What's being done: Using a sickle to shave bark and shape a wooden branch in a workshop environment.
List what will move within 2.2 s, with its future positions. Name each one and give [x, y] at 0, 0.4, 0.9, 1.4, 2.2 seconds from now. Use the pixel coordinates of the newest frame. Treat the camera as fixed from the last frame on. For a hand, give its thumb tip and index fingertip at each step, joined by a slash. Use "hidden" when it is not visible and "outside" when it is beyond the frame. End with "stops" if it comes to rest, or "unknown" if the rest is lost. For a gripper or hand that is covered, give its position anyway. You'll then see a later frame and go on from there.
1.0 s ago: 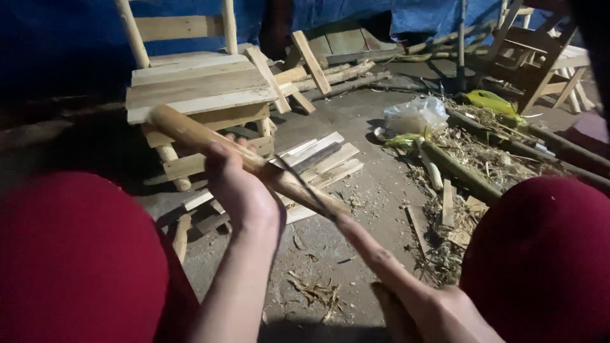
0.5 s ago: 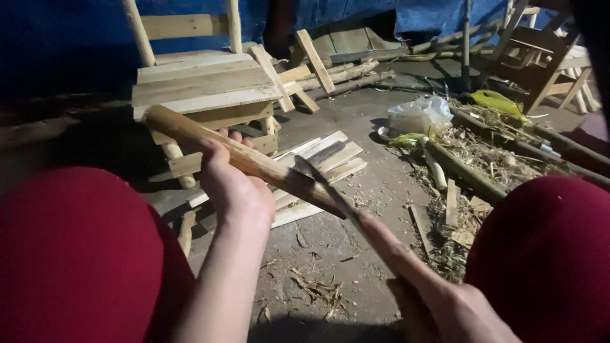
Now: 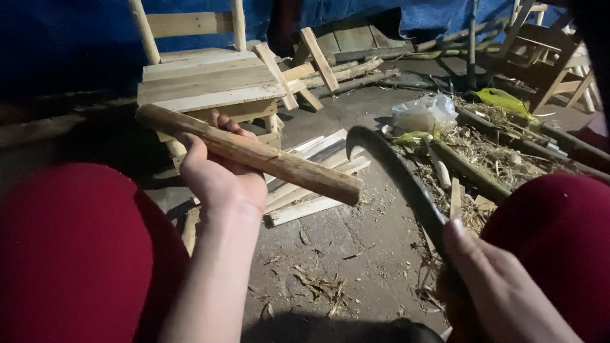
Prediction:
peeled wooden branch: [250, 153] [275, 155] [271, 147] [279, 153] [283, 160]
sickle with curved blade: [429, 217] [377, 177] [360, 174] [369, 177] [423, 202]
left hand: [192, 141]/[211, 116] [255, 153]/[272, 126] [255, 154]/[281, 127] [251, 148]/[270, 124] [238, 153]/[236, 156]
right hand: [452, 230]/[431, 262] [384, 159]/[362, 195] [375, 175]/[351, 206] [386, 192]/[372, 196] [434, 190]/[431, 228]

